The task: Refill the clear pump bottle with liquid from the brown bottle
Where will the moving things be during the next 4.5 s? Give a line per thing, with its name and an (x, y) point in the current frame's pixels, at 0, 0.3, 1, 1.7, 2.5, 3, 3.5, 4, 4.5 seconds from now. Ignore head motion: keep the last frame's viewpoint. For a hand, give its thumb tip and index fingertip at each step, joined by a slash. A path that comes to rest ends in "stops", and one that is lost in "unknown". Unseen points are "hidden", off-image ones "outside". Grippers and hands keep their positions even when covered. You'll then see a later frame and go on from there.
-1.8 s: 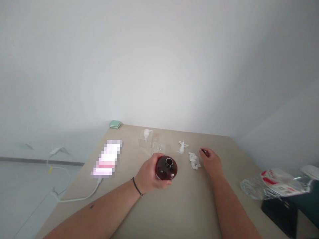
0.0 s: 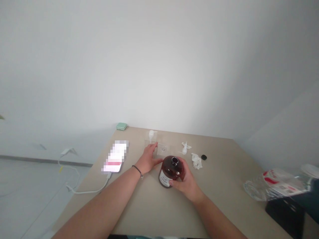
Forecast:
brown bottle with white label: (170, 172) (178, 173) (187, 167) stops
clear square bottle: (163, 151) (164, 154) (163, 165) stops
left hand: (163, 160)/(159, 144) (163, 163)/(159, 148) (164, 177)/(165, 156) stops
right hand: (169, 181)/(173, 159) (179, 180)/(181, 158) (185, 179)/(183, 156) (186, 177)/(183, 155) (186, 176)/(181, 156) (187, 175)/(182, 155) stops

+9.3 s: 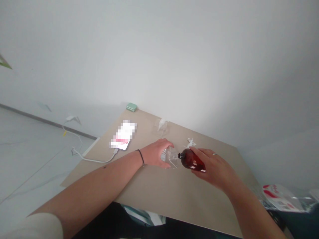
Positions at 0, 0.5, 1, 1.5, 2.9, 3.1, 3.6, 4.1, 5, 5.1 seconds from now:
right hand: (194, 167)/(190, 148) (193, 167)/(189, 148) (192, 168)/(189, 149) (191, 162)/(197, 145) (190, 165)/(190, 147) stops

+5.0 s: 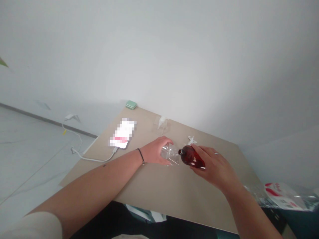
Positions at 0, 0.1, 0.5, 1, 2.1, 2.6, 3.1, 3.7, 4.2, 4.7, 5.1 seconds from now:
brown bottle with white label: (192, 157) (193, 157) (193, 157) (193, 157) (193, 157) (193, 157) (192, 158) (194, 160) (184, 161) stops
clear square bottle: (170, 153) (170, 153) (170, 153) (170, 153) (170, 153) (170, 153) (170, 154) (167, 145) (165, 141) stops
left hand: (171, 166)/(173, 145) (171, 166)/(173, 145) (171, 166)/(173, 145) (171, 166)/(174, 145) (171, 166)/(174, 145) (171, 166)/(173, 145) (171, 165)/(173, 145) (168, 152)/(168, 136) (164, 147)/(164, 133) stops
right hand: (194, 163)/(192, 145) (194, 163)/(192, 145) (195, 162)/(191, 145) (194, 163)/(191, 145) (195, 162)/(191, 144) (194, 163)/(191, 145) (191, 165)/(191, 146) (192, 160)/(199, 148) (184, 166)/(192, 151) (205, 161)/(207, 152) (212, 156)/(209, 148)

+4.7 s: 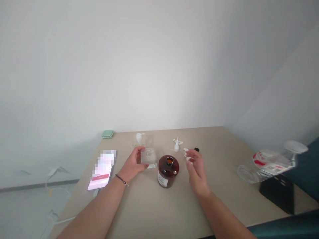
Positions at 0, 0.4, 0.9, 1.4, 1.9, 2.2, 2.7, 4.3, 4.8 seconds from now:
brown bottle with white label: (167, 172) (167, 172) (167, 172) (167, 172) (167, 150) (165, 148) stops
clear square bottle: (148, 157) (149, 158) (149, 158) (151, 161) (155, 165) (155, 165) (149, 157) (148, 172) (151, 171)
crumpled white tissue: (187, 155) (187, 155) (189, 154) (190, 154) (192, 155) (191, 154) (190, 155) (130, 172) (138, 173)
left hand: (150, 164)/(145, 149) (148, 166)/(145, 150) (148, 166)/(144, 146) (168, 186)/(161, 149) (170, 154)/(165, 128) (169, 153)/(161, 130) (151, 165)/(141, 145) (155, 182)/(153, 166) (156, 184)/(155, 163)
right hand: (188, 160)/(188, 150) (200, 149)/(195, 142) (197, 153)/(190, 147) (187, 156)/(184, 152) (188, 155)/(185, 151) (188, 155)/(185, 152) (189, 154)/(186, 154) (149, 181)/(146, 184) (161, 183)/(155, 186)

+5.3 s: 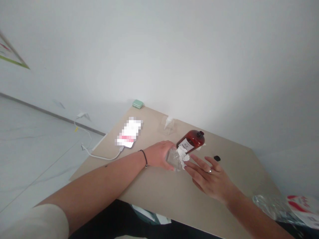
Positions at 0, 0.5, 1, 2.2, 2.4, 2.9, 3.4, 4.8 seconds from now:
white pump head: hidden hidden hidden (199, 150) (195, 152) (191, 152) (181, 153) (180, 153)
crumpled white tissue: (182, 157) (197, 155) (228, 175) stops
left hand: (174, 170)/(178, 150) (174, 171)/(177, 151) (173, 171)/(176, 150) (174, 171)/(175, 150) (175, 171)/(176, 150) (176, 170)/(176, 150) (174, 169)/(176, 150) (176, 170)/(185, 148)
right hand: (194, 171)/(183, 170) (206, 169)/(207, 161) (219, 157)/(213, 151) (197, 150)/(196, 146) (192, 153)/(192, 149) (187, 153)/(188, 148) (179, 155)/(179, 149) (179, 156)/(181, 149)

